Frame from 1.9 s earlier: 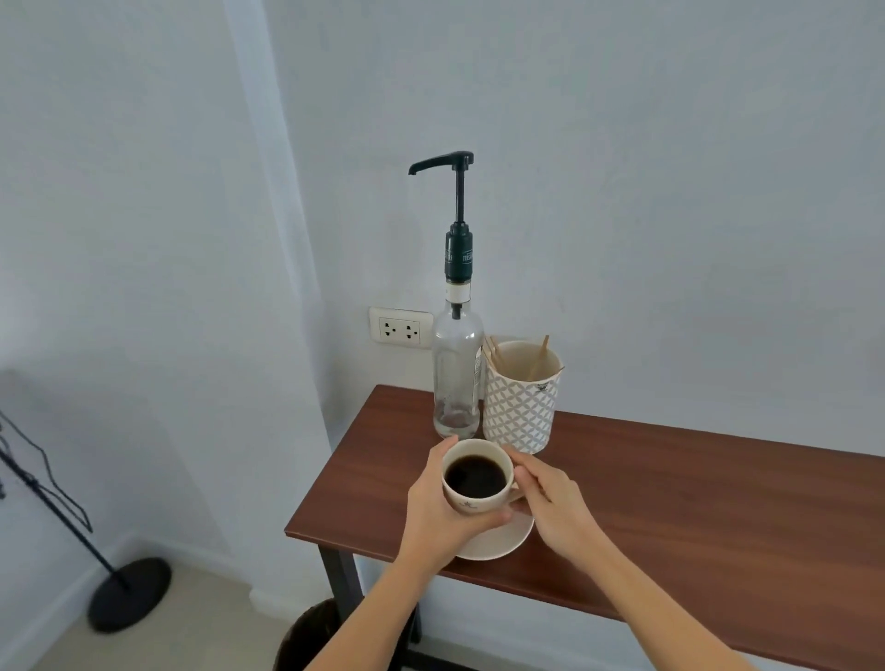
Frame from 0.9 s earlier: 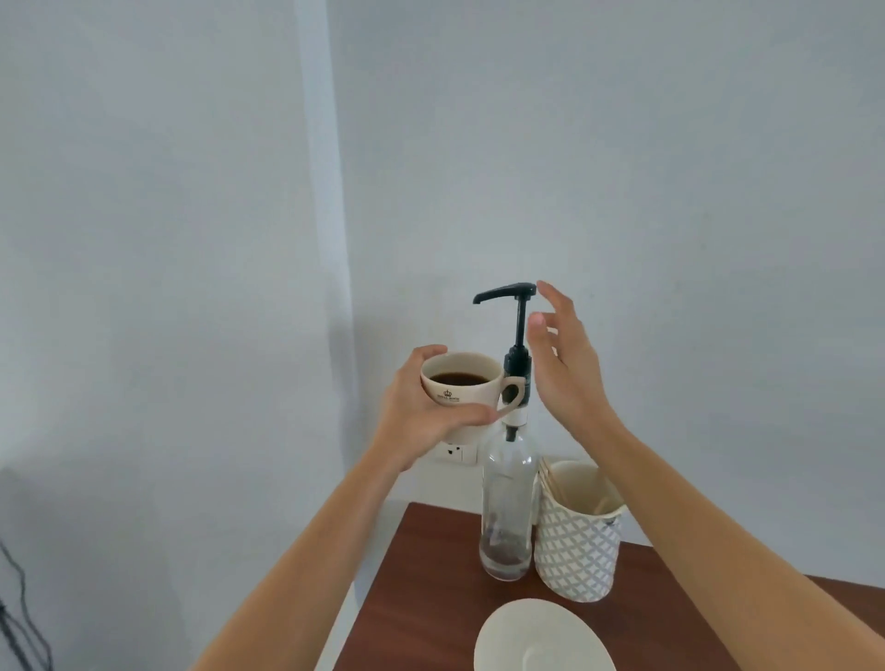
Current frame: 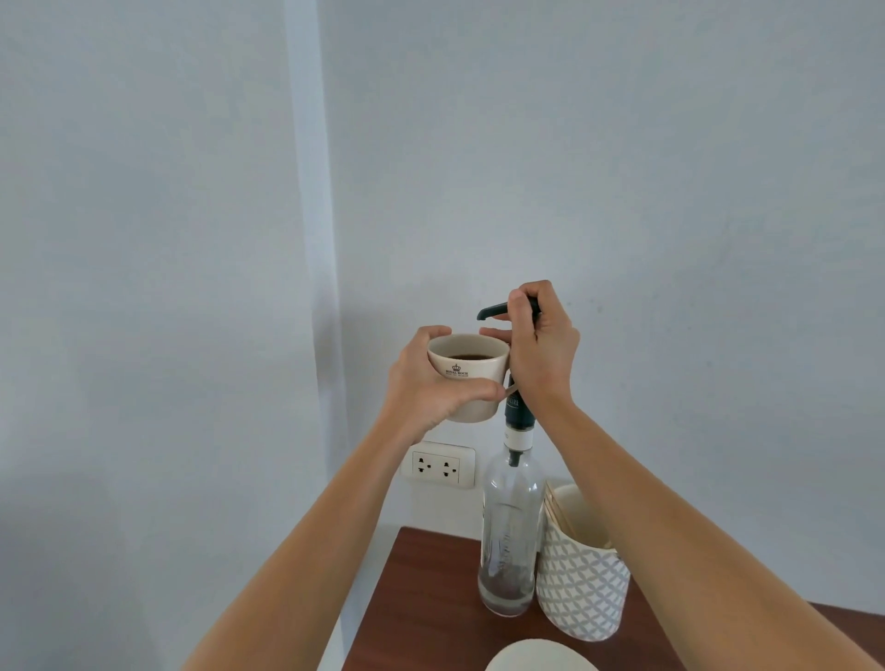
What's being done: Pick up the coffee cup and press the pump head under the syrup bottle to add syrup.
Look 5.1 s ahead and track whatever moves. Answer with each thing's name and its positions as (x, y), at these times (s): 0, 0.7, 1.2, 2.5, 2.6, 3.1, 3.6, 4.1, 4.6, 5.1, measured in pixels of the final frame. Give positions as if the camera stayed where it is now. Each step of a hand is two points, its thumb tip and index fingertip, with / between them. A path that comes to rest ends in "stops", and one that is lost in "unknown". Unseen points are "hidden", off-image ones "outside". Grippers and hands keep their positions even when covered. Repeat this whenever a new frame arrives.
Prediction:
white coffee cup: (469, 374) (469, 376) (469, 378) (471, 366) (472, 370) (471, 376) (470, 379) (470, 380) (470, 383) (472, 391)
left hand: (507, 391)/(455, 330) (505, 390)/(456, 333) (507, 391)/(457, 334) (507, 382)/(456, 325) (509, 384)/(459, 329) (512, 392)/(459, 335) (511, 392)/(460, 338) (509, 392)/(459, 339) (508, 399)/(458, 344) (511, 415)/(460, 346)
right hand: (520, 292)/(511, 305) (520, 298)/(509, 309) (521, 304)/(508, 313) (525, 285)/(513, 299) (527, 290)/(515, 302) (527, 300)/(512, 312) (527, 307)/(509, 317) (524, 310)/(508, 320) (528, 302)/(511, 318) (546, 327)/(552, 320)

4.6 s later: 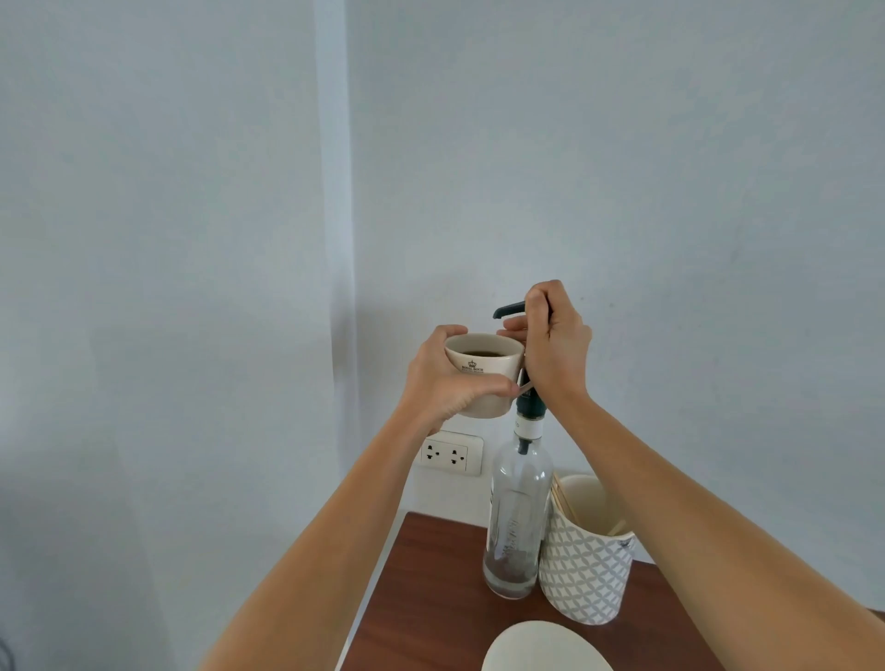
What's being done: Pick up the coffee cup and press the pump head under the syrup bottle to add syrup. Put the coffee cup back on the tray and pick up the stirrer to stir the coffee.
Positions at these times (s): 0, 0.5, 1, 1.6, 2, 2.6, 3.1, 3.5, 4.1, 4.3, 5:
white coffee cup: (484, 371) (486, 378) (537, 491) (558, 661) outside stops
wooden stirrer: hidden hidden hidden hidden hidden (632, 502) outside (611, 624) (580, 649) (591, 624) (567, 624)
left hand: (523, 387)/(473, 333) (527, 402)/(475, 335) (586, 551)/(530, 450) outside/(561, 606) outside/(568, 620) outside/(560, 619) outside/(557, 622) outside/(555, 622) outside/(550, 621) stops
right hand: (544, 294)/(527, 309) (561, 319)/(567, 312) (595, 472)/(557, 475) (608, 642)/(574, 620) (618, 660)/(585, 638) (647, 473)/(628, 476) (623, 641)/(617, 657) (602, 591)/(609, 616) (571, 615)/(576, 642) (581, 586)/(587, 607) (564, 599)/(564, 622)

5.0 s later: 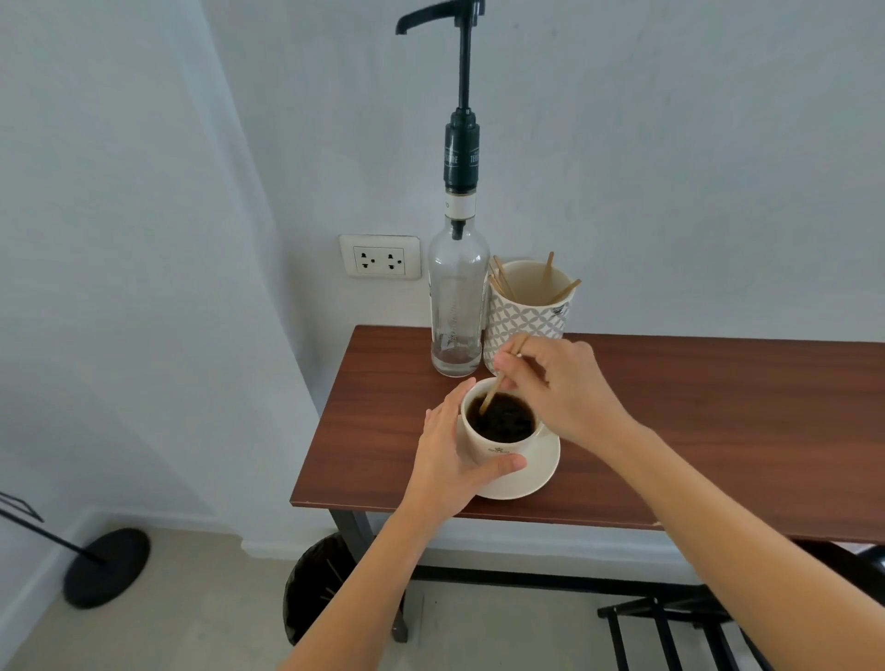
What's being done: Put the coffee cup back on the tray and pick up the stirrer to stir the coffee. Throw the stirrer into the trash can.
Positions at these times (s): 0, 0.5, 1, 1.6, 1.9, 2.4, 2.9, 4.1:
wooden stirrer: (501, 375) (525, 370) (547, 373) (537, 369) (546, 370) (561, 361) (596, 357) (251, 500)
left hand: (530, 455)/(493, 378) (531, 454)/(494, 378) (533, 451)/(497, 379) (534, 452)/(492, 376) (535, 452)/(493, 375) (533, 450)/(490, 378) (538, 451)/(477, 366) (206, 388)/(199, 360)
right hand: (498, 356)/(498, 374) (515, 344)/(519, 362) (540, 343)/(549, 367) (539, 343)/(539, 367) (547, 341)/(547, 365) (569, 335)/(563, 352) (619, 324)/(602, 341) (257, 474)/(270, 477)

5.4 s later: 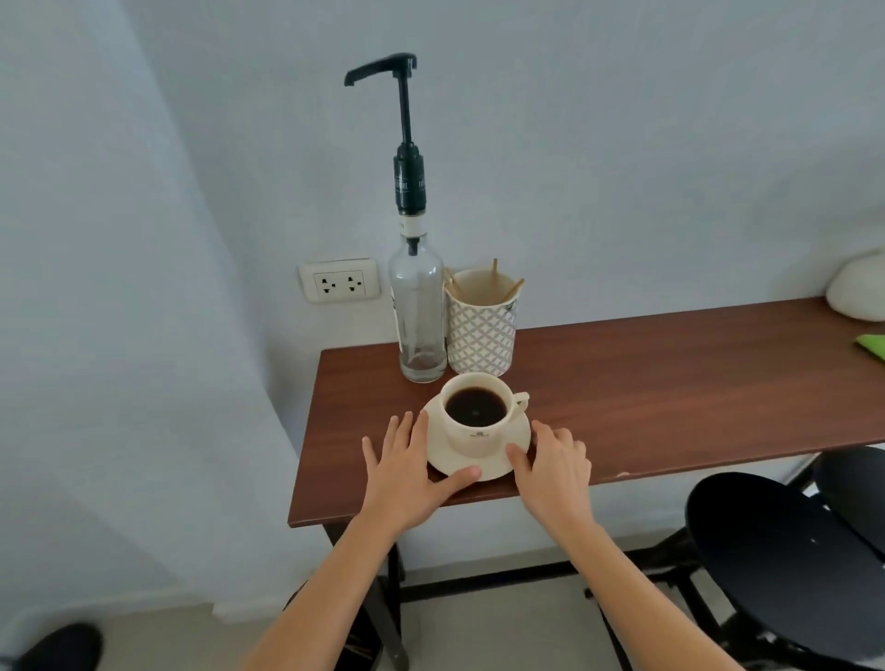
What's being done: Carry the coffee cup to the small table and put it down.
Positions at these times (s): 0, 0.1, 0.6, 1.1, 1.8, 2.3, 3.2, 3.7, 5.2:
white coffee cup: (477, 412) (477, 412) (486, 436) (495, 468) (395, 582) hidden hidden hidden hidden
white saucer: (476, 436) (476, 436) (482, 460) (490, 493) (410, 642) hidden hidden hidden hidden
left hand: (481, 462)/(423, 404) (483, 459)/(426, 404) (480, 495)/(428, 425) (478, 519)/(432, 454) outside/(341, 638) unknown
right hand: (513, 441)/(530, 425) (515, 440)/(532, 424) (516, 480)/(536, 453) (515, 527)/(541, 462) (460, 649)/(443, 538) unknown

